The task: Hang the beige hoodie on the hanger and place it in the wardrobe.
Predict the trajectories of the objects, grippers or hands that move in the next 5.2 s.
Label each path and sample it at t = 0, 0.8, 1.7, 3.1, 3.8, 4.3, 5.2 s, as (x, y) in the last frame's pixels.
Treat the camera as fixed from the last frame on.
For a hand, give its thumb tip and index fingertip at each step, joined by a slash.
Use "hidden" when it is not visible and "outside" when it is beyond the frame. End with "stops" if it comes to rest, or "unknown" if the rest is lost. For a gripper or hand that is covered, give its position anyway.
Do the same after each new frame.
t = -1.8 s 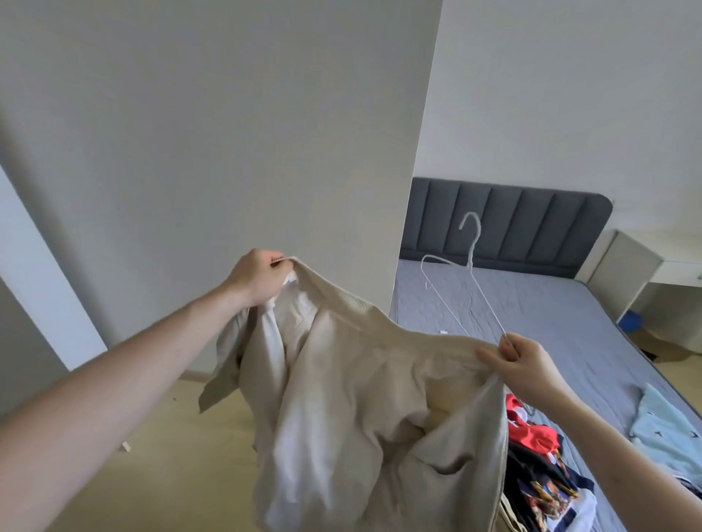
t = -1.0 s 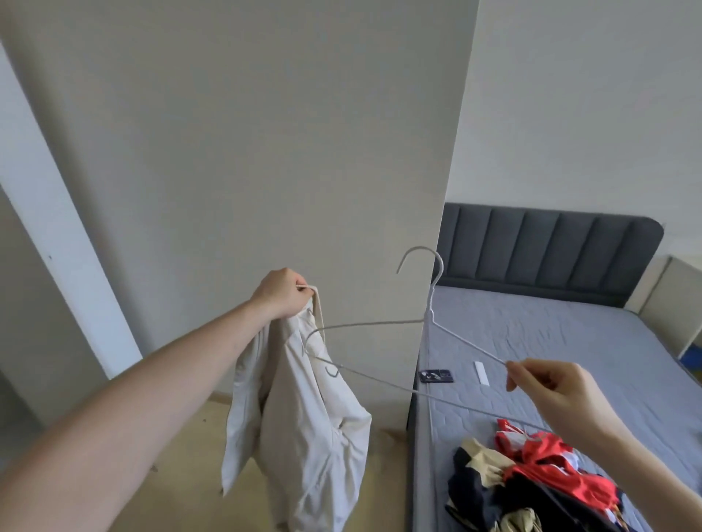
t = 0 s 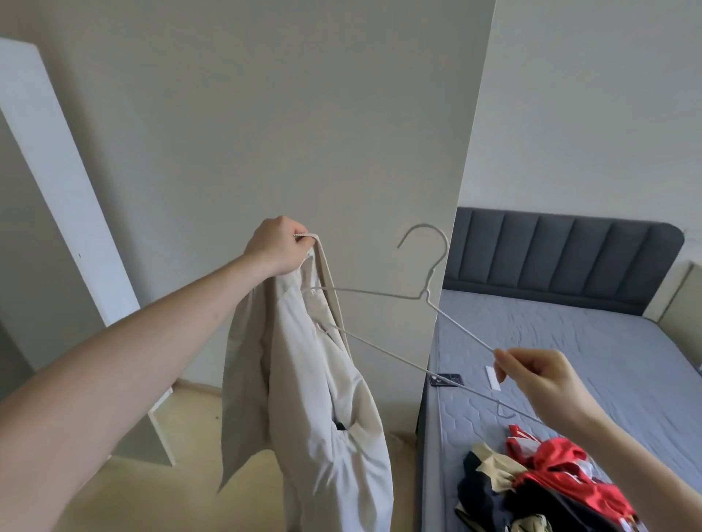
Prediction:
beige hoodie with RUN lettering: (313, 400) (367, 399) (431, 383) (506, 359) (512, 374) (520, 359) (460, 381)
white wire hanger: (422, 324) (430, 337) (536, 357) (584, 275) (549, 294) (529, 213) (441, 260)
left hand: (308, 239)/(286, 248) (423, 257)/(401, 277) (464, 270)/(451, 278) (506, 223)/(470, 232) (494, 246)/(453, 256) (466, 249)/(448, 260) (397, 281)/(385, 295)
right hand: (496, 351)/(499, 383) (476, 372)/(472, 394) (559, 380)/(536, 394) (589, 397)/(600, 421) (676, 310)/(662, 323) (494, 317)/(497, 329) (489, 316)/(517, 331)

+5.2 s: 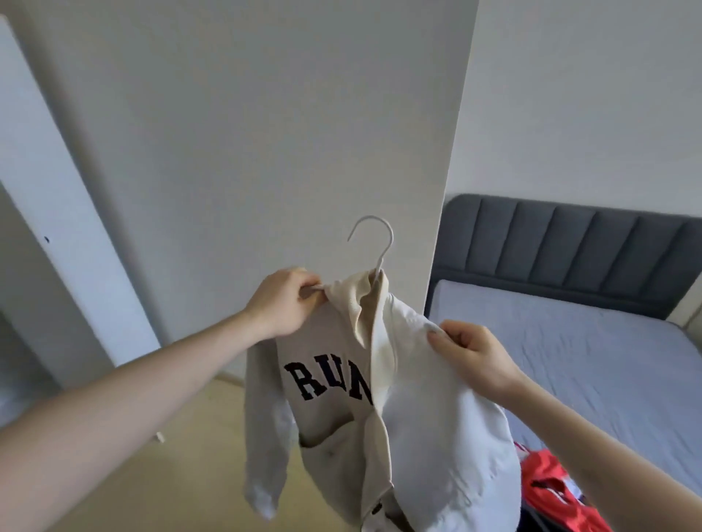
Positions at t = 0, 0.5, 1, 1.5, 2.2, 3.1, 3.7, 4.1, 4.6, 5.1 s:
beige hoodie with RUN lettering: (384, 411) (272, 363) (138, 322) (14, 300) outside outside outside outside outside outside
white wire hanger: (380, 267) (253, 255) (98, 225) outside outside outside hidden hidden hidden hidden
left hand: (327, 289)/(316, 303) (208, 287)/(201, 280) (104, 259)/(111, 280) (3, 258)/(5, 272) outside outside outside outside outside outside
right hand: (430, 336)/(458, 356) (300, 309)/(320, 321) (149, 275)/(166, 285) outside/(8, 275) outside outside outside outside outside outside

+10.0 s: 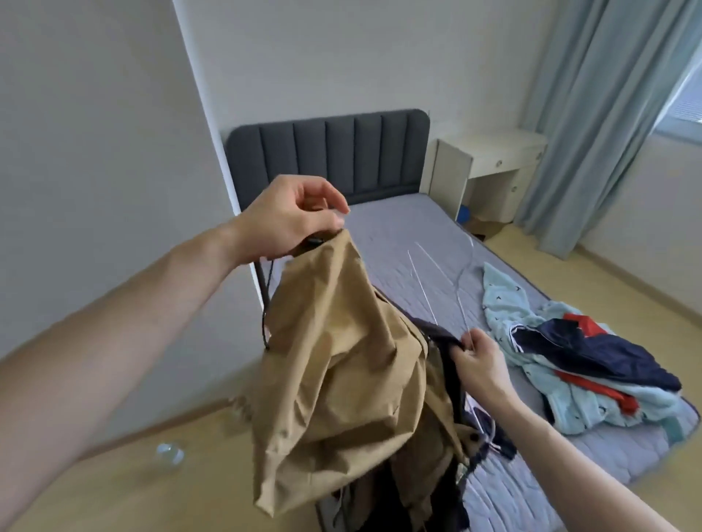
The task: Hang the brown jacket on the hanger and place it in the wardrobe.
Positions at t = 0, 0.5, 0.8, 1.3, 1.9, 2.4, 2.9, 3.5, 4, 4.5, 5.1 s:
brown and black jacket: (356, 395) (354, 371) (337, 361) (387, 359) (335, 368) (338, 367) (337, 373) (359, 405) (369, 407) (334, 411) (267, 419)
white wire hanger: (450, 307) (461, 216) (440, 202) (482, 214) (415, 279) (492, 285) (398, 326) (434, 324) (409, 351) (445, 341) (399, 355)
left hand: (341, 217)/(344, 217) (288, 194)/(307, 186) (355, 174)/(373, 160) (306, 186)/(327, 178) (346, 158)/(364, 143) (308, 160)/(323, 145) (325, 151)/(341, 136) (299, 290)/(281, 285) (336, 417)/(332, 409) (262, 273)/(249, 308) (230, 257)/(217, 282)
right hand: (454, 351)/(466, 355) (439, 281)/(456, 279) (354, 377)/(381, 346) (442, 243)/(461, 245) (368, 356)/(400, 338) (376, 355)/(425, 340) (349, 329)/(367, 349) (382, 296)/(411, 301) (362, 309)/(389, 314) (413, 352)/(444, 352) (407, 318)/(417, 360)

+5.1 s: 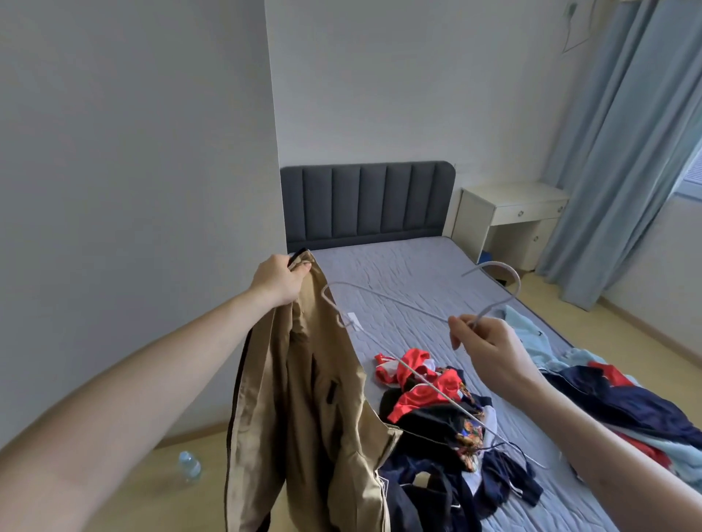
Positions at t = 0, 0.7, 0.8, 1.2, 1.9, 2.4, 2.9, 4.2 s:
brown and black jacket: (313, 411) (356, 411) (356, 411) (364, 388) (346, 338) (340, 350) (272, 361) outside
white wire hanger: (444, 346) (427, 368) (434, 368) (437, 334) (427, 206) (300, 282) (134, 200) outside
left hand: (306, 262)/(296, 280) (409, 325)/(397, 328) (388, 375)/(400, 346) (371, 266)/(353, 273) (335, 177)/(329, 199) (196, 263)/(178, 292) (48, 276)/(56, 323) unknown
right hand: (453, 316)/(459, 350) (426, 312)/(427, 346) (431, 310)/(432, 345) (431, 283)/(429, 293) (384, 338)/(380, 334) (372, 209)/(374, 217) (260, 268)/(267, 280) outside

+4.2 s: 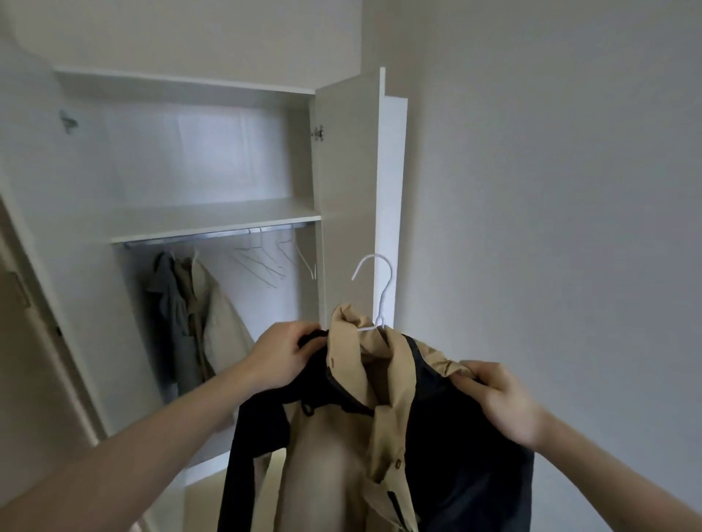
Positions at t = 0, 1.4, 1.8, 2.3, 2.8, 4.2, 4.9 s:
brown and black jacket: (378, 433) (277, 307) (266, 298) (255, 290) (241, 288) (233, 294) (236, 287)
white wire hanger: (380, 321) (282, 252) (261, 251) (244, 247) hidden hidden hidden
left hand: (327, 334)/(320, 351) (212, 260)/(219, 251) (193, 225)/(195, 216) (193, 224)/(184, 225) (195, 221)/(179, 221) stops
right hand: (452, 381)/(468, 399) (301, 283)/(295, 292) (279, 280)/(272, 285) (260, 269)/(257, 275) (238, 260)/(236, 265) (227, 282)/(225, 278) (259, 269)/(264, 265)

